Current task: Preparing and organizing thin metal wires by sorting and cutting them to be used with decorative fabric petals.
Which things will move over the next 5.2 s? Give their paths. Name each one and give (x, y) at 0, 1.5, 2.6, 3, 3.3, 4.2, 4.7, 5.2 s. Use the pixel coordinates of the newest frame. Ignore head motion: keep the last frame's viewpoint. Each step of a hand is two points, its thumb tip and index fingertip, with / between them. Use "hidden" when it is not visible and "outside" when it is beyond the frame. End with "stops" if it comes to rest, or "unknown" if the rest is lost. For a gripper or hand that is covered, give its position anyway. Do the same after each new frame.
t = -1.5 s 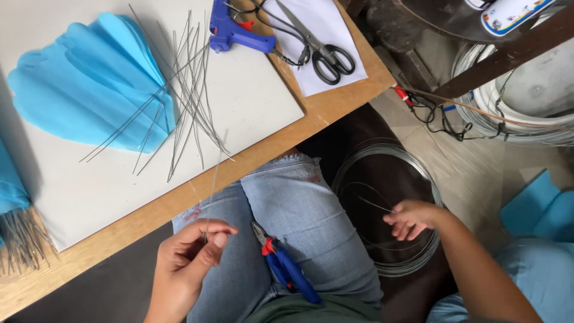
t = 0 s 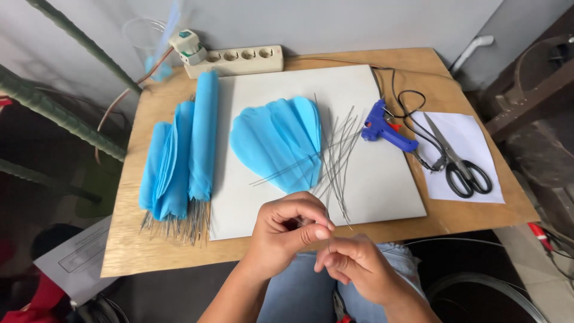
short straight metal wire: (312, 202) (306, 167) (274, 133) (298, 135) (293, 134) (291, 138) (273, 135) (276, 130)
long thin curved metal wire: (345, 238) (321, 215) (313, 182) (323, 196) (319, 205) (328, 220) stops
left hand: (330, 230)/(329, 228) (316, 193)/(315, 184) (303, 166)/(302, 164) (321, 183)/(316, 176) (312, 178)/(307, 176) (313, 180)/(308, 176) (302, 173)/(299, 168) (297, 161)/(295, 158)
right hand: (327, 253)/(318, 270) (324, 227)/(312, 236) (321, 201)/(312, 214) (326, 207)/(318, 220) (327, 223)/(318, 236) (343, 248)/(324, 240) (348, 259)/(327, 251) (350, 264)/(328, 255)

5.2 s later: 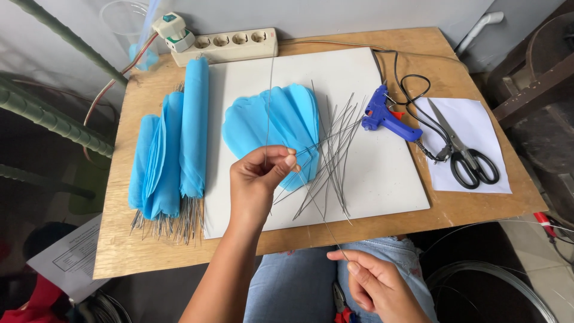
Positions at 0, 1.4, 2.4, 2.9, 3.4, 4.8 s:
short straight metal wire: (269, 126) (294, 178) (302, 200) (303, 201) (307, 194) (342, 207)
long thin curved metal wire: (326, 224) (332, 223) (327, 232) (329, 233) (328, 223) (357, 252)
left hand: (293, 159)/(291, 155) (311, 194)/(315, 179) (304, 191)/(315, 179) (307, 194)/(315, 189) (312, 195)/(320, 189) (353, 244)/(351, 248)
right hand: (351, 265)/(328, 254) (352, 252)/(338, 245) (353, 269)/(336, 256) (351, 268)/(335, 259) (336, 234)/(333, 225) (338, 206)/(338, 213)

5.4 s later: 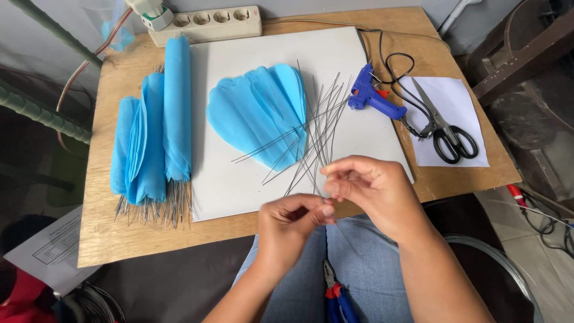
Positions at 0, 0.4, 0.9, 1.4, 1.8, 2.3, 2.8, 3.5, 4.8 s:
short straight metal wire: (316, 184) (275, 142) (293, 131) (315, 164) (248, 143) (216, 159) (210, 305) (299, 249) (291, 257)
long thin curved metal wire: (345, 235) (335, 227) (321, 205) (333, 222) (323, 199) (318, 216) (333, 232) (335, 233) (347, 230)
left hand: (332, 208)/(331, 209) (321, 190)/(317, 193) (314, 180)/(313, 181) (332, 214)/(332, 213) (316, 202)/(315, 203) (310, 209)/(308, 210) (341, 269)/(328, 234) (326, 237)/(330, 242) (320, 248)/(325, 253)
right hand: (326, 186)/(321, 172) (327, 217)/(326, 218) (321, 209)/(320, 214) (321, 197)/(321, 204) (331, 204)/(328, 200) (323, 221)/(323, 221) (346, 245)/(345, 254) (344, 230)/(334, 235) (418, 118)/(415, 119)

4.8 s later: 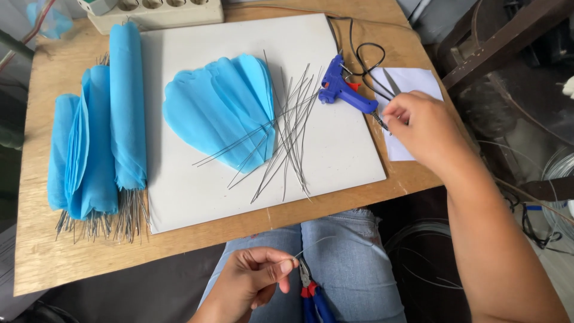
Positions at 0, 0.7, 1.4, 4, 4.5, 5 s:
blue and red pliers: (311, 293) outside (343, 289) hidden hidden (375, 286)
short straight metal wire: (260, 274) (263, 298) (270, 292) (226, 310) (232, 304) (227, 302)
long thin curved metal wire: (318, 240) (321, 257) (325, 257) (371, 278) (375, 275) (352, 262)
left hand: (291, 262)/(296, 266) (296, 273)/(302, 279) (307, 270)/(311, 277) (354, 313)/(354, 299) (349, 302)/(358, 282) (324, 279)/(334, 283)
right hand: (389, 118)/(386, 120) outside outside/(328, 305) unknown

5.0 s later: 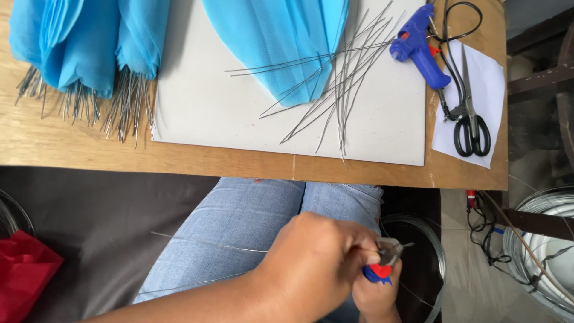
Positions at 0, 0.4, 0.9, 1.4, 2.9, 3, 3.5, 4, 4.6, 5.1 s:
blue and red pliers: (380, 267) (362, 245) (371, 239) (339, 253) (269, 280) stops
short straight metal wire: (242, 249) (239, 261) hidden hidden (283, 60) stops
long thin curved metal wire: (404, 246) (396, 231) (414, 250) hidden (438, 289) (497, 273) (407, 273) (464, 242) (421, 222) (402, 231)
left hand: (361, 254)/(372, 262) (345, 241)/(345, 256) (343, 264)/(342, 282) (274, 256)/(301, 263) (295, 255)/(300, 239) (294, 260)/(299, 246) (289, 267)/(295, 253) (277, 261)/(287, 247) (268, 260)/(277, 244) (299, 271)/(306, 257)
right hand: (346, 306)/(351, 297) (334, 239)/(334, 243) (346, 235)/(351, 235) (321, 256)/(326, 250) (425, 300)/(423, 272) (523, 278)/(520, 263) (409, 239)/(410, 246) (476, 242)/(472, 244) (436, 222)/(444, 207) (429, 214)/(433, 199)

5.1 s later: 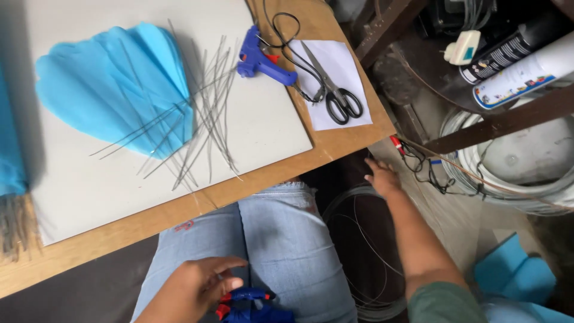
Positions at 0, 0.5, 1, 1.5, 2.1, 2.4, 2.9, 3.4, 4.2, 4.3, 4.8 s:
long thin curved metal wire: (357, 202) (471, 146) (294, 215) (125, 232) (189, 192) (183, 207) (149, 225) (177, 220) (186, 236) (187, 235) (214, 237)
left hand: (239, 283)/(247, 267) (241, 289)/(249, 272) (263, 277)/(268, 218) outside/(27, 207) (27, 208)/(54, 198) (61, 219)/(81, 210) (81, 212)/(103, 201) (150, 203)/(156, 198) (152, 209)/(158, 206) (154, 208)/(159, 205) (186, 222)/(190, 221)
right hand: (369, 176)/(367, 162) (488, 140)/(477, 137) (318, 205)/(313, 218) (257, 274)/(236, 271) (426, 186)/(418, 181) (263, 284)/(258, 278) (200, 229)/(177, 217) (195, 231)/(177, 223) (210, 248)/(195, 253) (211, 255)/(197, 259) (227, 244)/(217, 250)

